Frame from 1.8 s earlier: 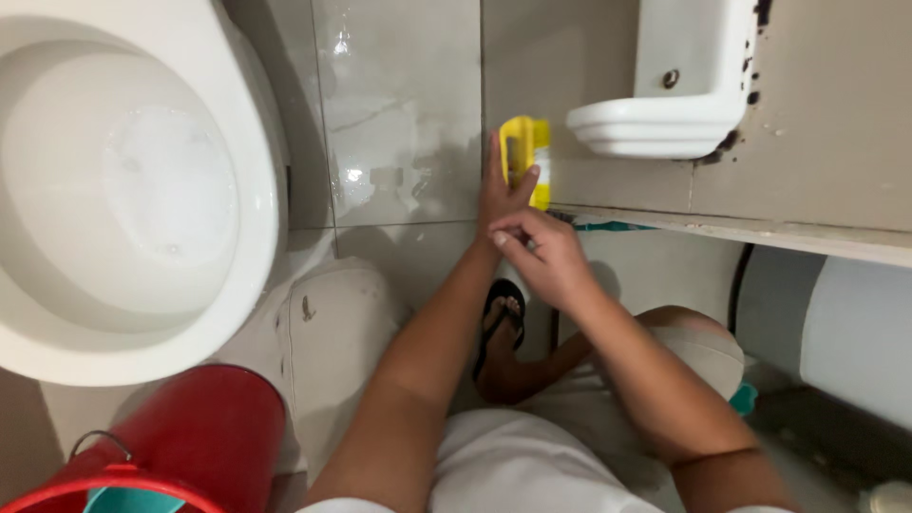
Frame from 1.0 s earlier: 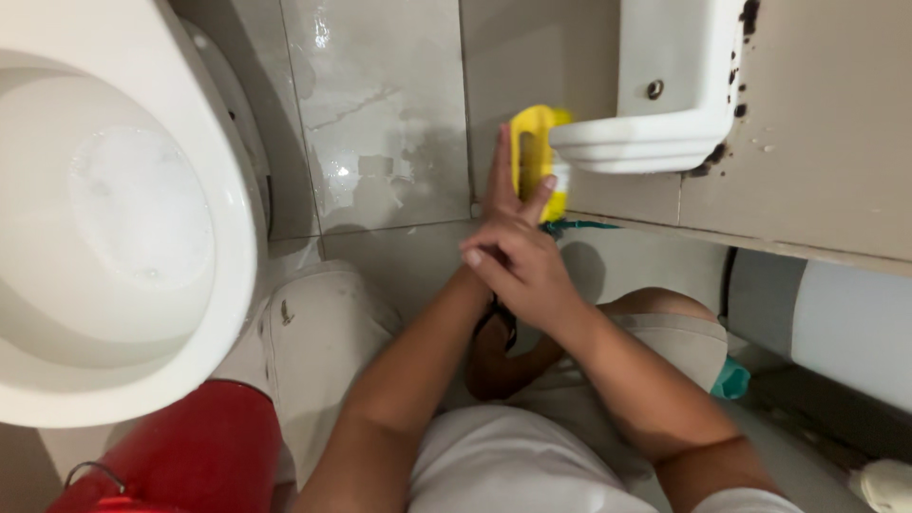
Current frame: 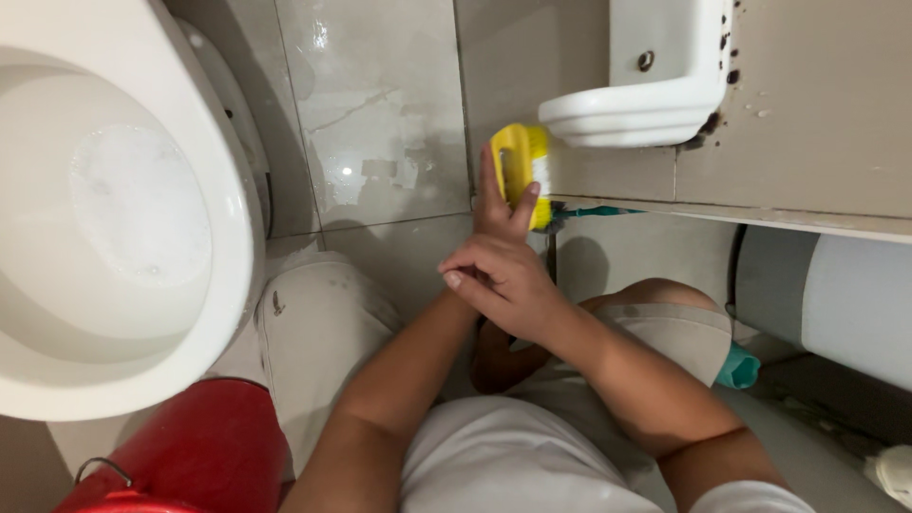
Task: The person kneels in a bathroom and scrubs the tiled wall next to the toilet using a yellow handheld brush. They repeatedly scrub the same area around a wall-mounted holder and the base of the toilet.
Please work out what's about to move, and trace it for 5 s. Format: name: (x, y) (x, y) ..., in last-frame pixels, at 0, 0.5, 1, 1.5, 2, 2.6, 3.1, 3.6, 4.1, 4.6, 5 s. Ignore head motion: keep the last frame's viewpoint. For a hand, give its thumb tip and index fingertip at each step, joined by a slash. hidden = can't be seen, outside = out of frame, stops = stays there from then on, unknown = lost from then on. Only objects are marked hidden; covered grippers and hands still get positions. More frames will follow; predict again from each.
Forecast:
yellow handheld scrub brush: (522, 172) (529, 165) (478, 179) (537, 144) (563, 160) (571, 157) (489, 171) (504, 122) (506, 126) (491, 137) (553, 77)
left hand: (536, 182)/(485, 143) (541, 180)/(495, 135) (490, 184)/(453, 157) (551, 169)/(501, 110) (572, 195)/(523, 132) (577, 193)/(526, 127) (498, 176)/(459, 148) (517, 135)/(472, 97) (518, 136)/(472, 93) (502, 148)/(459, 114) (567, 116)/(510, 45)
right hand: (451, 277)/(449, 268) (454, 278)/(451, 271) (424, 273)/(422, 265) (444, 277)/(441, 267) (455, 288)/(450, 278) (451, 288)/(446, 281) (440, 296)/(438, 285) (457, 264)/(453, 258) (481, 222)/(475, 218) (468, 218)/(463, 208) (497, 234)/(491, 227)

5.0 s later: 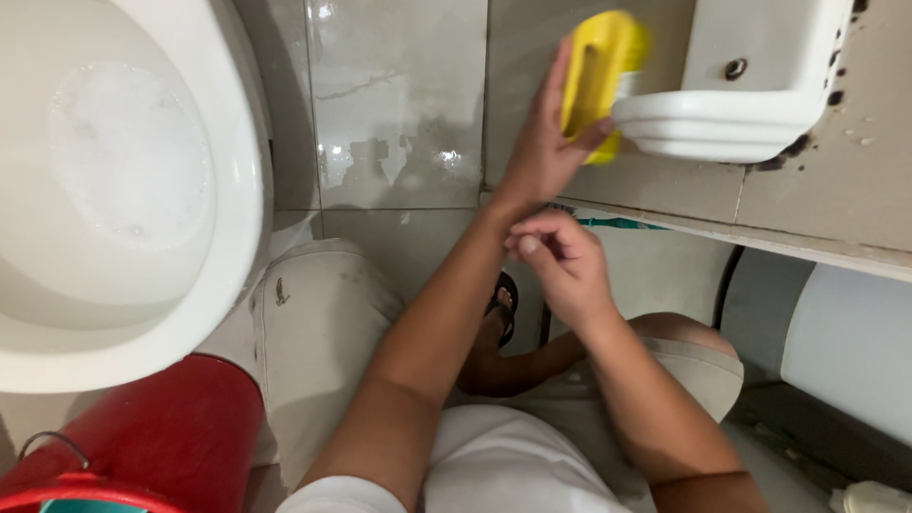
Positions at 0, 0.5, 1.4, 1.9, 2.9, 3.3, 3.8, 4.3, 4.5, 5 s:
yellow handheld scrub brush: (601, 86) (564, 133) (573, 115) (506, 156) (493, 179) (487, 145) (505, 107) (512, 107) (534, 91) (547, 124)
left hand: (610, 127)/(560, 47) (574, 161)/(527, 102) (583, 149)/(536, 86) (517, 173)/(481, 139) (501, 186)/(470, 163) (497, 147)/(463, 125) (516, 114)/(474, 83) (522, 119)/(482, 80) (545, 115)/(501, 65) (562, 149)/(511, 92)
right hand: (526, 239)/(520, 231) (507, 245)/(501, 235) (478, 273)/(471, 264) (475, 257)/(469, 251) (470, 265)/(463, 257) (474, 266)/(469, 261) (473, 257)/(467, 252) (474, 255)/(469, 249) (477, 249)/(470, 243) (514, 231)/(506, 221)

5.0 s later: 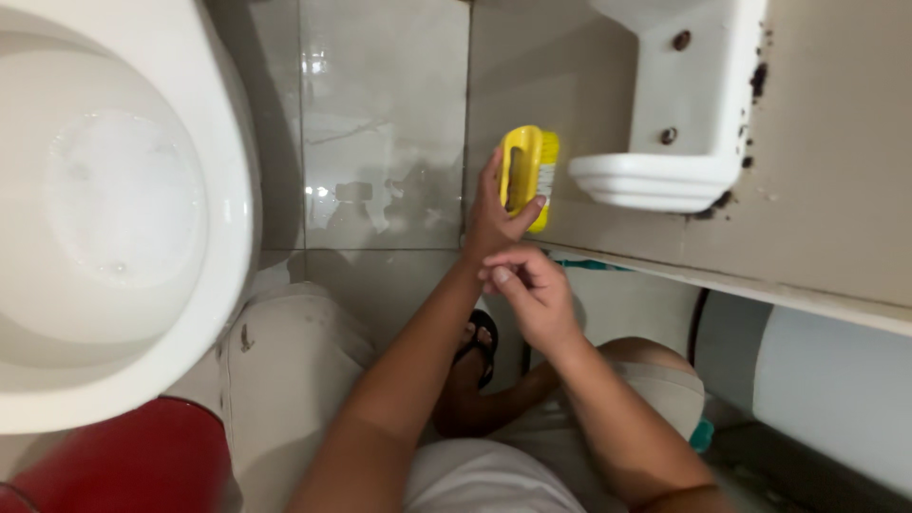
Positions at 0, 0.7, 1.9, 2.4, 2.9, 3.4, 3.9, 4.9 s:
yellow handheld scrub brush: (529, 175) (573, 234) (558, 226) (549, 210) (568, 191) (530, 74) (518, 71) (500, 78)
left hand: (542, 198)/(496, 146) (570, 274)/(536, 211) (578, 241)/(521, 187) (578, 244)/(508, 181) (550, 217)/(529, 151) (547, 81)/(498, 36) (530, 75)/(483, 42) (516, 77)/(468, 46)
right hand: (499, 272)/(492, 263) (475, 339)/(469, 329) (515, 365)/(504, 349) (783, 445)/(730, 402) (762, 320)/(654, 233) outside outside (455, 56)/outside

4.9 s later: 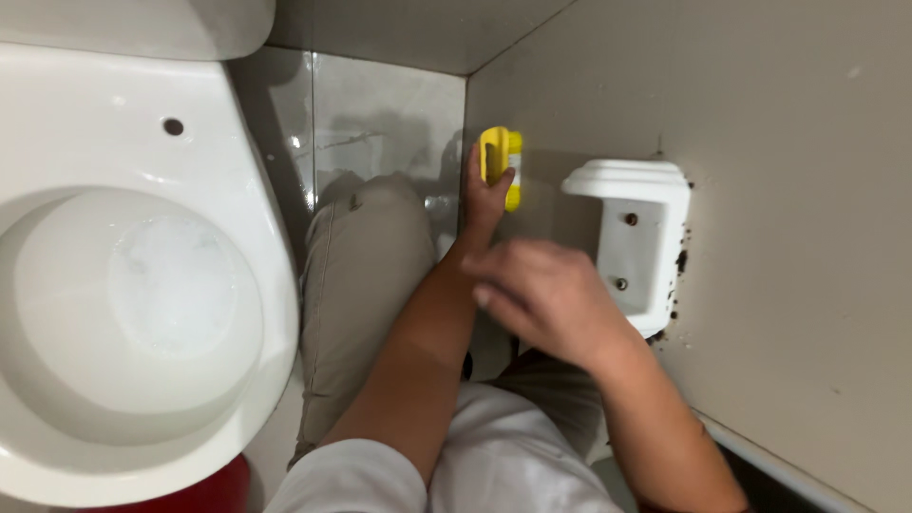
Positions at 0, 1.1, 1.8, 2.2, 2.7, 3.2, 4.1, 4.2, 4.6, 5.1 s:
yellow handheld scrub brush: (500, 165) (541, 127) (518, 150) (527, 129) (537, 120) (599, 96) (580, 108) (608, 104) (533, 125) (547, 99)
left hand: (513, 166)/(475, 140) (549, 142)/(516, 105) (530, 154)/(492, 127) (533, 135)/(501, 106) (544, 134)/(509, 95) (599, 130)/(568, 66) (588, 128)/(571, 101) (607, 139)/(598, 100) (543, 134)/(527, 120) (551, 117)/(516, 88)
right hand: (481, 292)/(472, 264) (519, 225)/(527, 194) (490, 231)/(488, 206) (498, 233)/(496, 210) (508, 236)/(507, 214) (535, 230)/(529, 222) stops

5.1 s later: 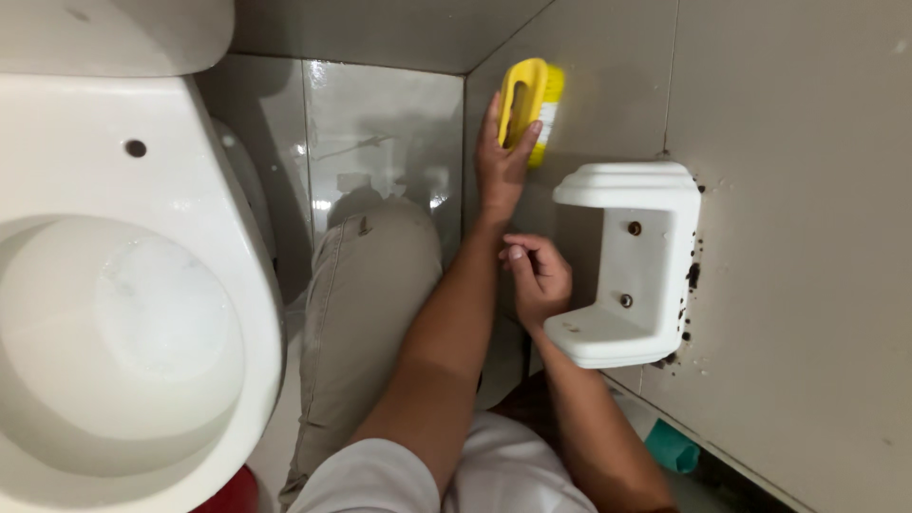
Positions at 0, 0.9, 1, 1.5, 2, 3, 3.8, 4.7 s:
yellow handheld scrub brush: (530, 110) (552, 82) (544, 85) (611, 94) (588, 36) (570, 40) (600, 97) (527, 116)
left hand: (535, 128)/(498, 100) (565, 97)/(546, 76) (561, 92)/(539, 78) (599, 137)/(594, 82) (601, 59)/(572, 42) (584, 62)/(559, 44) (593, 137)/(573, 107) (546, 121)/(513, 119)

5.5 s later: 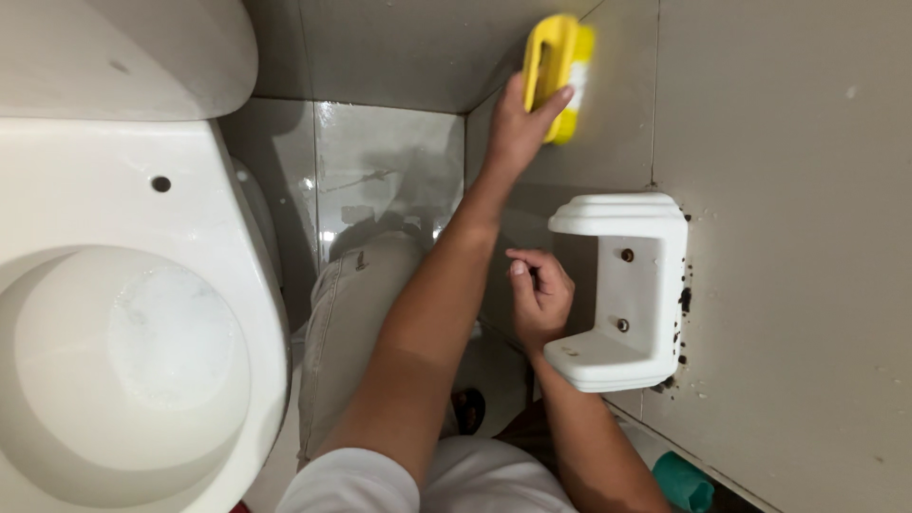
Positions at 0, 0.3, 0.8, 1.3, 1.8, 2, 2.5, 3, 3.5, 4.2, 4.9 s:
yellow handheld scrub brush: (556, 76) (593, 55) (576, 74) (488, 163) (497, 130) (499, 136) (493, 141) (482, 141) (459, 158) (484, 128) (519, 99)
left hand: (569, 94)/(545, 81) (598, 84)/(575, 59) (578, 104)/(557, 84) (500, 155)/(484, 162) (509, 127)/(494, 134) (511, 138)/(494, 140) (502, 142)/(476, 135) (490, 141)/(468, 134) (468, 154)/(435, 148) (490, 134)/(460, 119) (527, 119)/(494, 77)
right hand: (516, 261)/(512, 255) (514, 264)/(508, 257) (521, 260)/(515, 253) (519, 262)/(514, 255) (512, 263)/(507, 253) (513, 259)/(510, 249) (491, 265)/(485, 236) (492, 257)/(488, 233) (502, 240)/(497, 221) (497, 242)/(492, 224) (502, 261)/(494, 249)

